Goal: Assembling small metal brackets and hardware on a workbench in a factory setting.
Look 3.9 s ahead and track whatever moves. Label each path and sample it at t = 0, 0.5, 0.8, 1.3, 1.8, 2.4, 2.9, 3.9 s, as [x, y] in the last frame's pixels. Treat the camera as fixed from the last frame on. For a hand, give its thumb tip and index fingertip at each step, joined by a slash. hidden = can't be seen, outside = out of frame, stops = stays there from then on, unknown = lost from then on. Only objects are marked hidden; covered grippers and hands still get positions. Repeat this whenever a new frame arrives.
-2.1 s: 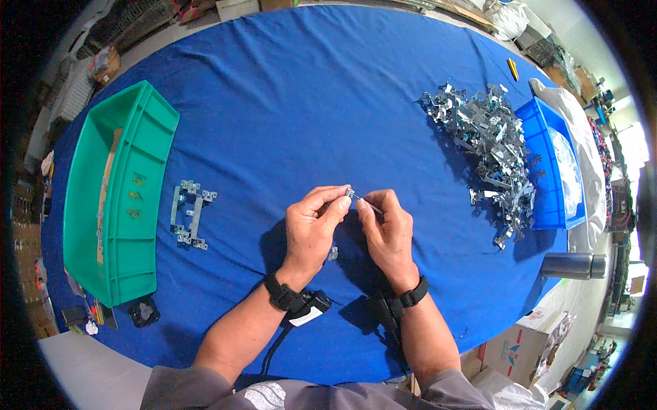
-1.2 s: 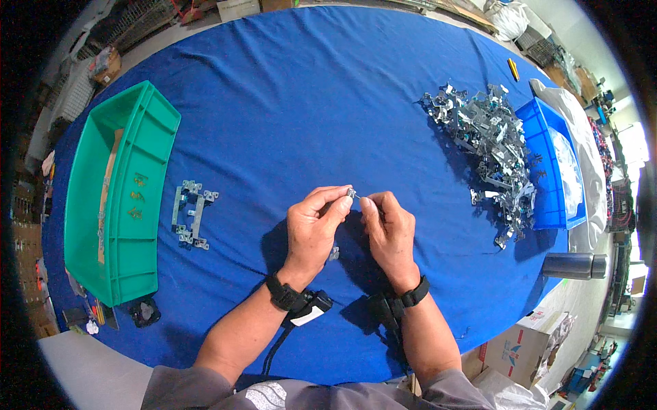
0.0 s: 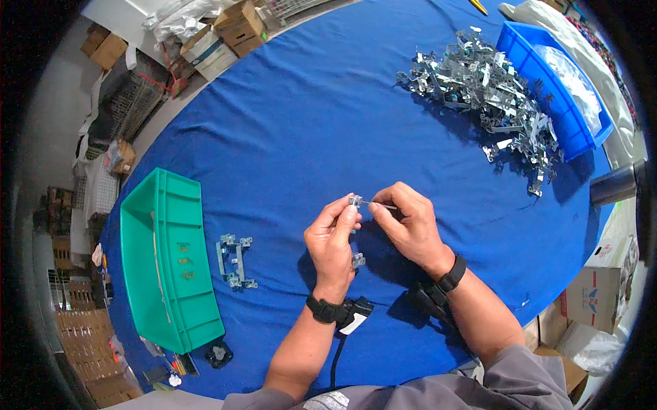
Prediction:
left hand: [350, 208]/[349, 195] [354, 209]/[351, 196] [357, 210]/[354, 197] stops

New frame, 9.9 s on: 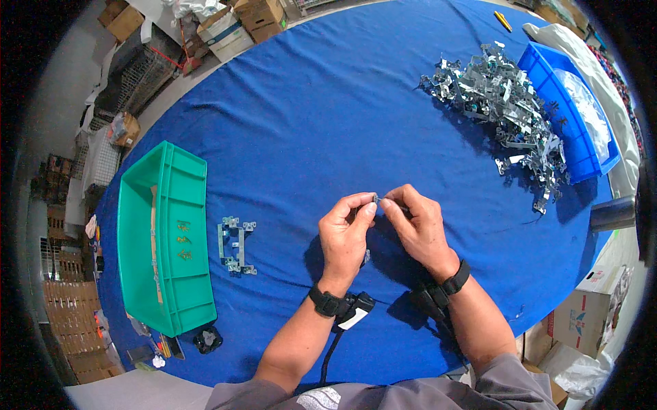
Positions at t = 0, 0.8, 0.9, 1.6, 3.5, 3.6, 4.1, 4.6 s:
silver metal bracket: [370, 228] [369, 227] [369, 227] [369, 227] [373, 227] [372, 227] [344, 237] [312, 247]
thin metal screwdriver: [394, 204] [392, 206] [393, 206] [393, 204] [397, 203] [395, 203] [393, 188] hidden
left hand: [372, 206]/[373, 196] [372, 205]/[372, 194] [372, 205]/[373, 195] [372, 204]/[372, 195] [375, 205]/[376, 194] [374, 204]/[374, 194] [381, 188]/[383, 180] [305, 219]/[310, 206]
right hand: [388, 200]/[390, 204] [386, 201]/[389, 202] [386, 202]/[389, 202] [385, 202]/[389, 197] [389, 198]/[392, 202] [389, 196]/[392, 204] [396, 188]/[399, 196] [399, 172]/[403, 181]

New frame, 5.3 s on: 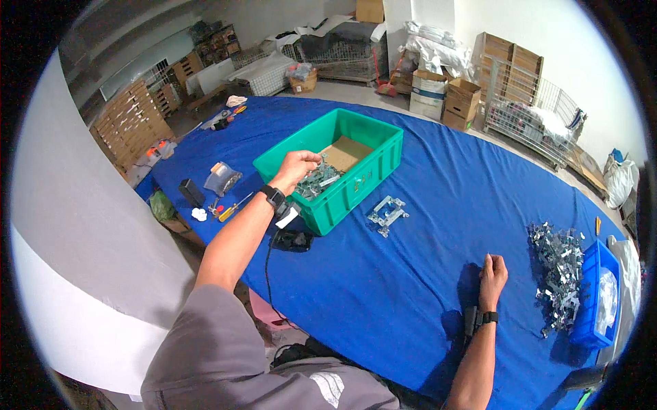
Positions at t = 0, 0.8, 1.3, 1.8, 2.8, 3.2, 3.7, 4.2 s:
pair of silver metal brackets: [387, 215] [387, 215] [392, 210] [349, 145] hidden hidden hidden hidden
left hand: [315, 166]/[321, 159] [378, 191]/[377, 180] [387, 214]/[395, 201] [348, 158]/[351, 136] [245, 213]/[238, 202] [241, 214]/[235, 201] [299, 263]/[285, 266] [476, 294]/[487, 267]
right hand: [489, 255]/[486, 263] [488, 255]/[486, 262] [488, 254]/[485, 262] [489, 254]/[486, 263] [490, 257]/[488, 259] [550, 284]/[555, 288] [553, 318]/[559, 318] [526, 278]/[527, 288]

